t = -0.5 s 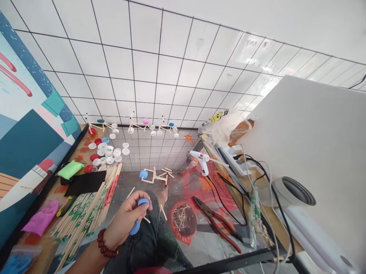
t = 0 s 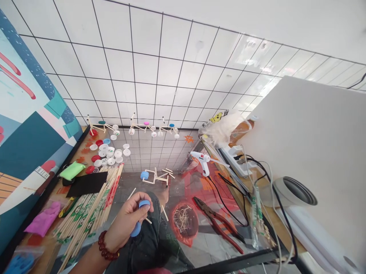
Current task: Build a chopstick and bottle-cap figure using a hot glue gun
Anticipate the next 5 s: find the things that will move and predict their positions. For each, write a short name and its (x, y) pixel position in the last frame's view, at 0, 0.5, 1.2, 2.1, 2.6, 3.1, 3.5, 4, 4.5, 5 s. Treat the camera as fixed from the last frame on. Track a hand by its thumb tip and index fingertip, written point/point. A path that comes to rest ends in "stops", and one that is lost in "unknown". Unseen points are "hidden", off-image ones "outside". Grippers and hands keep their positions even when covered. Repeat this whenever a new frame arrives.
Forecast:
blue bottle cap with a hole: (136, 229) (137, 227) (134, 225) hidden hidden hidden (148, 227) (137, 219) (142, 223) (141, 224)
blue bottle cap: (145, 204) (144, 203) (141, 199) hidden hidden hidden (149, 204) (131, 201) (150, 196) (150, 196)

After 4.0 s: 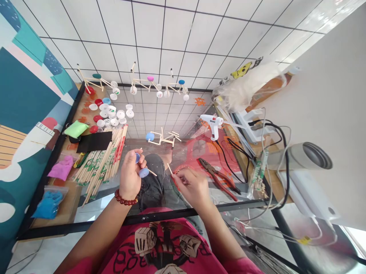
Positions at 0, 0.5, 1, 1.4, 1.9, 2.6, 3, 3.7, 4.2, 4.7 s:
white hot glue gun: (213, 123) (213, 123) (213, 123) (213, 123) (215, 135) (174, 168) (171, 169) (169, 167) (208, 145) (208, 137)
blue bottle cap with a hole: (144, 173) (148, 176) (147, 176) (156, 166) (147, 157) (148, 161) (147, 161) (147, 161) (141, 155) (137, 154)
blue bottle cap: (137, 158) (156, 155) stops
left hand: (135, 151)/(142, 153) (125, 155)/(123, 153) (152, 182)/(151, 173) (159, 172)/(158, 162) (153, 161)/(150, 151) (153, 164)/(151, 155) (152, 163)/(150, 154) (153, 163)/(151, 155) (146, 157)/(143, 148) (143, 156)/(136, 150)
right hand: (176, 175)/(176, 179) (167, 179)/(166, 180) (189, 168)/(190, 164) (212, 140)/(222, 130) (210, 146)/(208, 141) (179, 177)/(174, 168) (177, 177)/(172, 168) (176, 176)/(170, 167) (203, 155)/(203, 146) unknown

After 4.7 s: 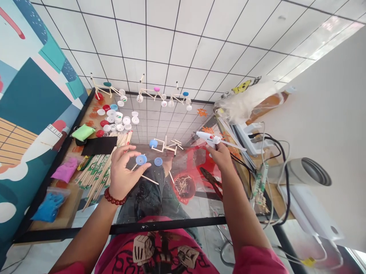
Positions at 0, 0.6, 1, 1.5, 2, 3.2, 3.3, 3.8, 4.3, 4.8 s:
white hot glue gun: (210, 147) (210, 140) (209, 139) (216, 138) (216, 138) (208, 144) stops
cut chopstick piece: (150, 180) (150, 180) (150, 180) (150, 180) (162, 176) (179, 134) stops
left hand: (147, 162)/(140, 155) (145, 165)/(141, 157) (140, 165)/(141, 158) (146, 170)/(144, 159) (153, 173)/(155, 176) (178, 139)/(175, 139) (178, 139)/(175, 140) (179, 141)/(176, 140) (180, 141)/(176, 140) (177, 142)/(174, 141)

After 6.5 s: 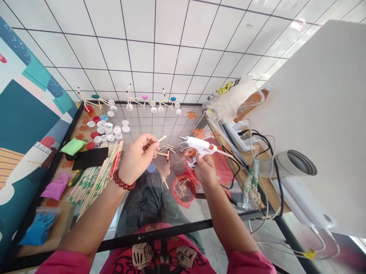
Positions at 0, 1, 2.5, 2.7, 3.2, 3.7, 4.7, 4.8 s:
white hot glue gun: (200, 146) (206, 140) stops
blue bottle cap with a hole: hidden (134, 173) (134, 173) (134, 173) (166, 151) (170, 150) stops
cut chopstick piece: (161, 140) (134, 124) (111, 121) (92, 116) (152, 148) (165, 152) stops
left hand: (158, 143)/(157, 144) (135, 131)/(131, 130) (111, 125)/(110, 124) (91, 121)/(90, 121) (149, 150)/(152, 148) (161, 153)/(166, 154) stops
right hand: (198, 154)/(190, 153) (200, 154)/(207, 149) (142, 176)/(144, 165) (133, 182)/(135, 168) (164, 153)/(167, 145) (167, 154)/(171, 145) stops

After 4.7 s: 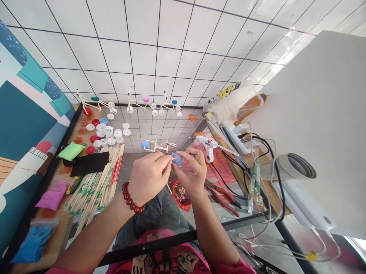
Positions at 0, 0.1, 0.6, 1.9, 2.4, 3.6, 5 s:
blue bottle cap with a hole: (177, 158) (176, 158) (176, 159) (184, 164) (185, 166) (176, 159) (158, 145)
cut chopstick piece: (173, 158) (172, 158) (172, 159) hidden hidden hidden (166, 152)
left hand: (168, 160)/(173, 162) (168, 160)/(172, 162) (169, 161)/(172, 161) (183, 168)/(182, 167) (182, 170)/(182, 166) (177, 162)/(179, 158) (167, 150)/(164, 147)
right hand: (174, 160)/(175, 152) (174, 160)/(175, 152) (174, 161)/(175, 155) (178, 169)/(181, 156) (178, 169)/(179, 157) (175, 178)/(188, 143) (183, 154)/(180, 157)

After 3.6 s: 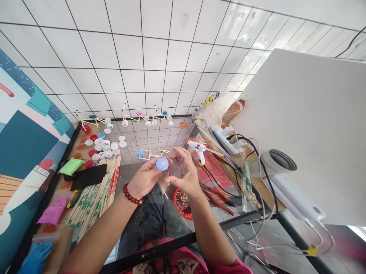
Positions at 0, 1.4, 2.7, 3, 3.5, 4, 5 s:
blue bottle cap with a hole: (162, 164) (147, 153) (157, 161) (158, 160) (158, 160) (157, 160) (141, 202)
cut chopstick piece: hidden (155, 159) (164, 162) (165, 162) (165, 162) (164, 162) (151, 200)
left hand: (165, 167)/(167, 163) (156, 157)/(153, 154) (163, 167)/(159, 157) (164, 167)/(160, 157) (163, 166)/(159, 156) (162, 166)/(158, 156) (142, 210)/(143, 195)
right hand: (164, 181)/(174, 149) (173, 159)/(171, 163) (170, 166)/(167, 163) (169, 165)/(167, 163) (171, 164)/(167, 162) (168, 165)/(166, 161) (166, 198)/(164, 195)

